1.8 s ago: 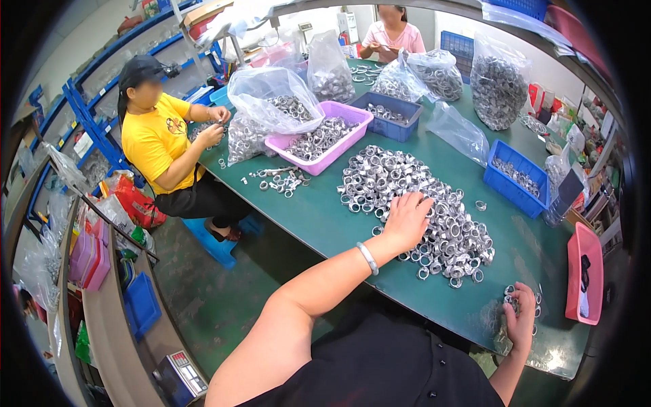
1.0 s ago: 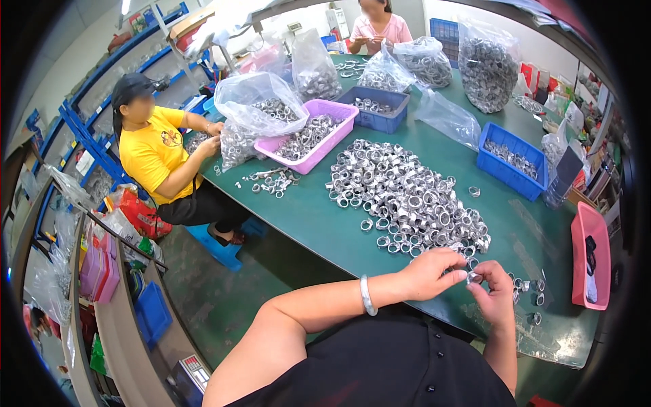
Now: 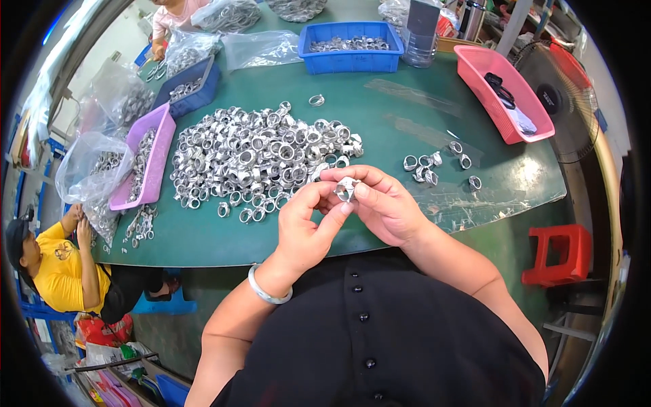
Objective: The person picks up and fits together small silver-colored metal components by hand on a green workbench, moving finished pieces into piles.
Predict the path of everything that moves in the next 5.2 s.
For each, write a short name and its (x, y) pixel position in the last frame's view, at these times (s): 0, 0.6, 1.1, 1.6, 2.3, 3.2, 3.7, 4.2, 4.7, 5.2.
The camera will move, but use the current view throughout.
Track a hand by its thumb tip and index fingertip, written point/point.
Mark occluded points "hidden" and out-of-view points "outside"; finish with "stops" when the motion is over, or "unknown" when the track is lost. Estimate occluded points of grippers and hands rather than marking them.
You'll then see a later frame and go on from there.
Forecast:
silver metal ring: (346, 189) (310, 210) (330, 226) (335, 224) (331, 221) (328, 221) (333, 229) (326, 224) (321, 203) (321, 206)
left hand: (348, 205)/(342, 190) (315, 220)/(307, 204) (332, 237)/(326, 225) (334, 235)/(330, 224) (331, 231)/(326, 223) (328, 228)/(321, 221) (333, 239)/(328, 227) (326, 232)/(320, 222) (319, 208)/(314, 207) (326, 208)/(316, 208)
right hand: (360, 186)/(336, 172) (334, 163)/(341, 38) (370, 249)/(343, 236) (426, 268)/(426, 259) (392, 233)/(392, 224) (366, 220)/(367, 212) (362, 214)/(362, 207) (358, 216)/(358, 208) (367, 238)/(367, 230) (360, 248)/(357, 234)

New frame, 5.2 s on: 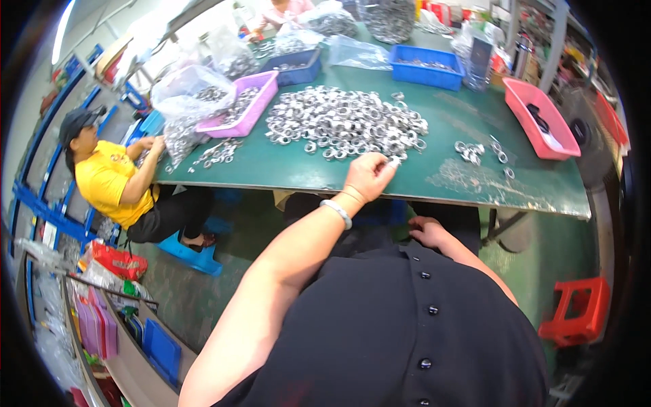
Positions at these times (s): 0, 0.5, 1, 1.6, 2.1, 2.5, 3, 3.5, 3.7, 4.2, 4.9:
silver metal ring: (394, 163) (397, 163) (396, 160) (389, 162) (391, 173) (424, 132) (422, 117) stops
left hand: (397, 163)/(389, 165) (401, 163)/(391, 165) (399, 161)/(391, 162) (391, 165)/(386, 164) (391, 179)/(390, 171) (421, 141)/(421, 124) (421, 125)/(421, 109) (419, 127)/(421, 113) (415, 126)/(418, 118) (420, 133)/(416, 102) (417, 132)/(418, 104)
right hand: (409, 233)/(408, 221) (416, 236)/(416, 225) (419, 241)/(420, 232) (415, 238)/(416, 228) (427, 240)/(423, 231) (445, 142)/(435, 137) (432, 115)/(423, 112) (431, 125)/(428, 119) (430, 132)/(426, 123) (430, 132)/(427, 114) (432, 131)/(429, 111)

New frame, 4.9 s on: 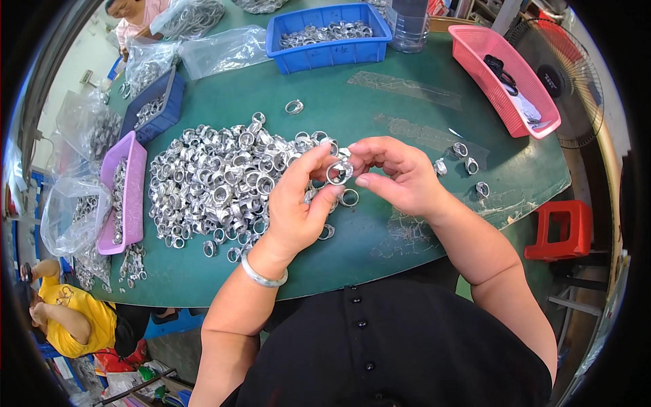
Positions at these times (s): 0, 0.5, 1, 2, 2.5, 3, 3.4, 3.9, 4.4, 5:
silver metal ring: (339, 172) (310, 153) (282, 153) hidden hidden hidden hidden hidden hidden hidden
silver metal ring: (440, 167) hidden hidden (374, 156) stops
left hand: (337, 187)/(326, 144) (295, 163)/(315, 139) (284, 156)/(285, 136) (304, 192)/(292, 171) (325, 247)/(311, 225) stops
right hand: (360, 180)/(348, 149) (370, 162)/(364, 144) (424, 190)/(411, 152) (380, 165)/(364, 148) (381, 165)/(369, 152) (380, 165)/(367, 152) (382, 165)/(369, 153) stops

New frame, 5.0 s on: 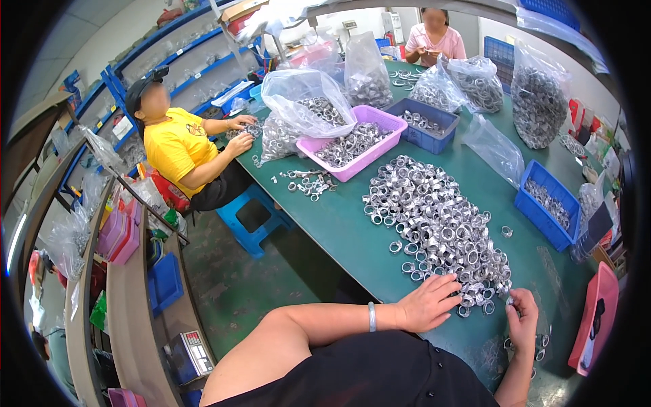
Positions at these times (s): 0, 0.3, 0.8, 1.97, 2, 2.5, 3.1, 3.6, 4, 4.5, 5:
silver metal ring: (510, 300) (511, 301) (511, 299) (523, 291) (521, 290) (517, 290) (515, 285) (515, 286) (511, 288) (515, 281) (519, 275)
right hand: (510, 311)/(512, 296) (510, 310)/(512, 296) (511, 309)/(512, 295) (530, 292)/(528, 276) (528, 292)/(526, 275) (531, 292)/(526, 271) (523, 301)/(526, 276) (521, 302)/(524, 288) (520, 305)/(523, 290) (531, 333)/(538, 318) (520, 337)/(525, 328)

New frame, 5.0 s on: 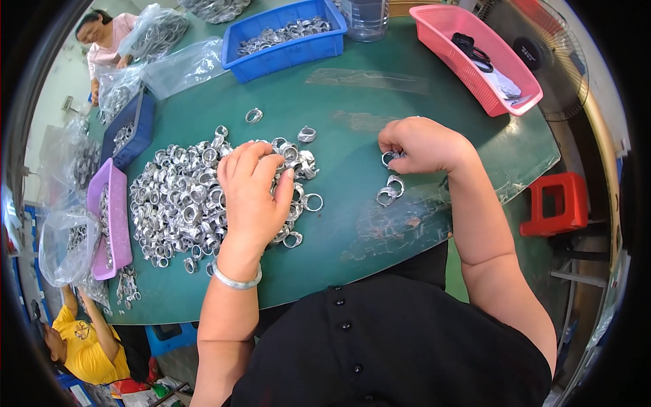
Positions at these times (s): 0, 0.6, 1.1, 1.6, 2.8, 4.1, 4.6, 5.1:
silver metal ring: (306, 134) (306, 134) (317, 120) (333, 137) (254, 156) hidden hidden hidden
silver metal ring: (391, 159) (364, 130) (360, 117) (380, 138) (357, 141) (334, 145) (330, 150) (336, 153)
left hand: (287, 173)/(280, 161) (283, 141)/(284, 126) (321, 121)/(316, 121) (312, 132)/(327, 125) (256, 160)/(249, 148) (320, 148)/(332, 141) (328, 154)/(335, 142) (328, 159)/(335, 137)
right hand: (398, 165)/(392, 152) (367, 140)/(356, 129) (363, 114)/(352, 106) (347, 141)/(341, 129) (352, 157)/(331, 123) (345, 156)/(334, 133) (342, 163)/(332, 132) (348, 153)/(340, 129)

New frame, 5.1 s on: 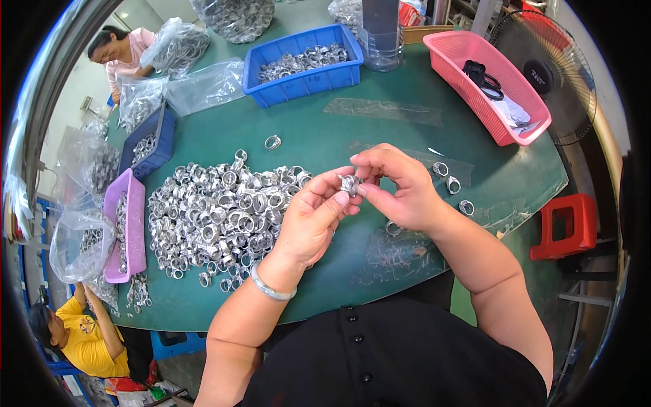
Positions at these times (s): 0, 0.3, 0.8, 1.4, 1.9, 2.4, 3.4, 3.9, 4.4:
silver metal ring: (394, 228) (394, 228) (394, 228) (394, 228) (394, 228) (394, 228) (353, 201) (345, 196) (328, 183)
silver metal ring: (403, 215) (403, 215) (403, 215) (403, 215) (403, 215) (403, 215) (367, 199) (363, 193) (362, 193)
left hand: (342, 190)/(350, 169) (331, 185)/(349, 171) (325, 180)/(349, 170) (343, 193)/(339, 168) (347, 202)/(343, 174) (316, 197)/(313, 175) (347, 217)/(349, 187) (338, 208)/(338, 186) (308, 183)/(330, 182)
right hand: (361, 185)/(354, 163) (362, 186)/(353, 164) (369, 177)/(355, 159) (363, 182)/(355, 167) (358, 192)/(348, 180) (403, 190)/(391, 167) (364, 215)/(354, 194) (356, 211)/(346, 185) (359, 207)/(350, 183)

